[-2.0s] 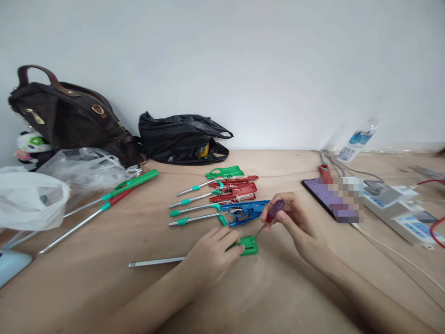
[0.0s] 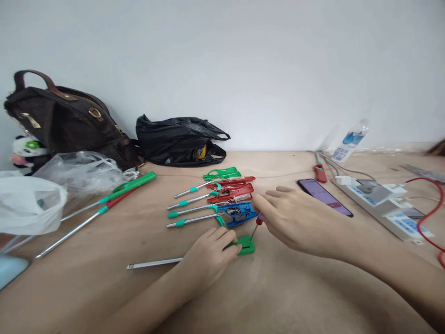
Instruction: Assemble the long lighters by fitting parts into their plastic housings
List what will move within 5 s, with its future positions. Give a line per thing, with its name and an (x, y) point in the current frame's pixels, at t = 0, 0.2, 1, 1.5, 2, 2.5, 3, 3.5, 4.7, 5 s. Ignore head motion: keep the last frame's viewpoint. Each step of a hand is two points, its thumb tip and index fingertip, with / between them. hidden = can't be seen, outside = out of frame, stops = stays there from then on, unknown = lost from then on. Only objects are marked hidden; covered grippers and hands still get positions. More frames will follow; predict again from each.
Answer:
small purple-handled screwdriver: (259, 222) (257, 225) (254, 228) (257, 224) (257, 225) (256, 227) (255, 231) (253, 233) (256, 230) (256, 228)
right hand: (263, 211)/(263, 219) (256, 214)/(262, 217) (249, 218)/(259, 217) (256, 220)/(256, 215) (262, 215)/(260, 218) (256, 214)/(264, 221) (249, 219)/(260, 222) (250, 219)/(260, 221) (253, 217)/(261, 219) (259, 220)/(259, 224)

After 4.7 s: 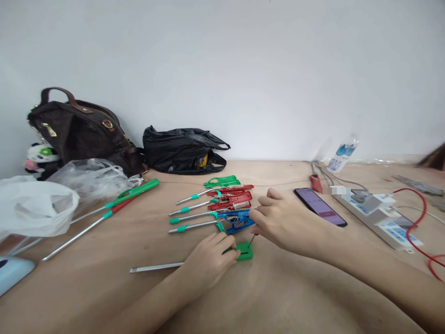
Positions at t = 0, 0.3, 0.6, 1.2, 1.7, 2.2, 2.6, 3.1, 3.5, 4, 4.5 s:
small purple-handled screwdriver: (254, 235) (255, 233) (255, 235) (254, 237) (254, 234) (255, 235) (256, 229) (254, 235) (256, 229) (252, 227) (279, 205)
right hand: (252, 222)/(259, 225) (258, 225)/(258, 229) (250, 225)/(261, 228) (251, 223)/(253, 228) (253, 220)/(258, 225) (254, 218)/(259, 222) (259, 218)/(257, 225) (265, 229)/(269, 240) (258, 224)/(255, 231) (255, 231)/(255, 231) (271, 201)/(277, 208)

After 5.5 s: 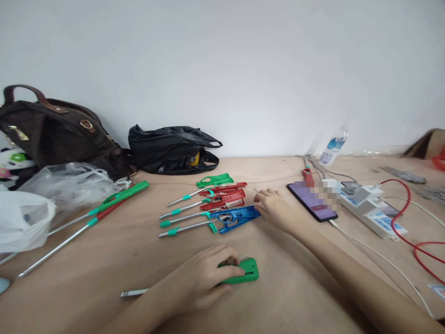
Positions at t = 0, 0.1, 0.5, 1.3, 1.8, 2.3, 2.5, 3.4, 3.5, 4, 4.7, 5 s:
green long lighter: (233, 272) (233, 272) (223, 272) stops
blue lighter housing half: (239, 219) (239, 219) (237, 219) (236, 228) (233, 237) stops
blue lighter housing half: (234, 212) (234, 212) (234, 212) (234, 212) (234, 212) (235, 218) (236, 218) (232, 223) (232, 225) stops
metal lighter nozzle with teal collar and wires: (191, 227) (191, 227) (191, 227) (199, 225) (201, 221) (200, 217) (200, 216) (201, 217) stops
left hand: (229, 284)/(246, 279) (231, 281)/(246, 278) (212, 235)/(222, 230) (197, 226)/(205, 225) (196, 223)/(201, 225) (197, 216)/(203, 218) (196, 216)/(203, 217) (199, 217)/(205, 218) (199, 217)/(205, 219) stops
right hand: (256, 205)/(255, 204) (248, 217)/(244, 209) (245, 223)/(237, 211) (247, 237)/(239, 226) (242, 245)/(237, 233) (250, 220)/(248, 216) (249, 219)/(246, 213) (233, 215)/(230, 216) (232, 216)/(230, 219) (232, 218)/(232, 221) (232, 217)/(231, 221) (233, 219)/(230, 225)

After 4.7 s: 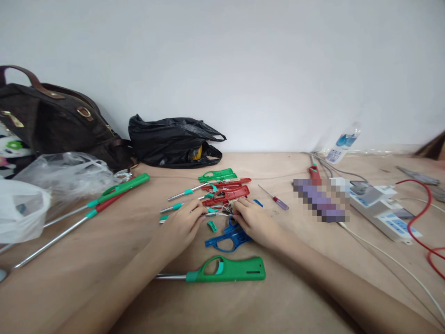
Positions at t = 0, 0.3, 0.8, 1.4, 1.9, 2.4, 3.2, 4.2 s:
blue lighter housing half: (235, 225) (233, 223) (242, 218) (243, 214) stops
metal lighter nozzle with teal collar and wires: (206, 214) (205, 215) (203, 210) (206, 211) (208, 228) (207, 245) (206, 245) (203, 237)
left hand: (202, 215)/(208, 217) (202, 215)/(208, 217) (200, 211)/(206, 211) (202, 211)/(208, 211) (206, 226)/(209, 234) (201, 245)/(200, 251) (199, 242)/(197, 248) (198, 236)/(201, 243)
right hand: (235, 214)/(234, 218) (236, 216)/(233, 221) (239, 211)/(236, 209) (242, 204)/(234, 201) (251, 215)/(249, 221) (253, 230)/(248, 231) (251, 231)/(246, 234) (252, 231)/(244, 234)

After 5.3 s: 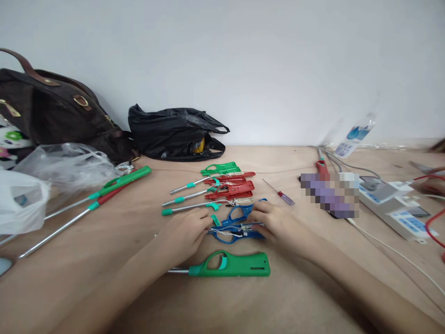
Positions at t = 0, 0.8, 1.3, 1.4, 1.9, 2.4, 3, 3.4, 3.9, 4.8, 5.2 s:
metal lighter nozzle with teal collar and wires: (209, 229) (207, 231) (206, 231) (206, 231) (207, 230) (206, 231) (200, 232) stops
small teal lighter trigger: (216, 220) (216, 220) (216, 220) (216, 220) (216, 220) (215, 220) (226, 228) (227, 231) (229, 232) stops
left hand: (204, 226)/(208, 236) (202, 227)/(209, 233) (202, 228)/(208, 233) (202, 227)/(207, 234) (202, 228)/(209, 234) (208, 217)/(214, 221) (218, 226)/(229, 227) (219, 228)/(227, 232) (223, 228)/(229, 230) (228, 228)/(230, 230) (229, 229)/(232, 231)
right hand: (253, 227)/(246, 227) (249, 235)/(246, 234) (246, 230)/(245, 235) (246, 229)/(245, 235) (245, 229)/(243, 234) (244, 229)/(242, 234) (244, 228)/(242, 232) (244, 227)/(242, 231) (245, 227)/(241, 235) stops

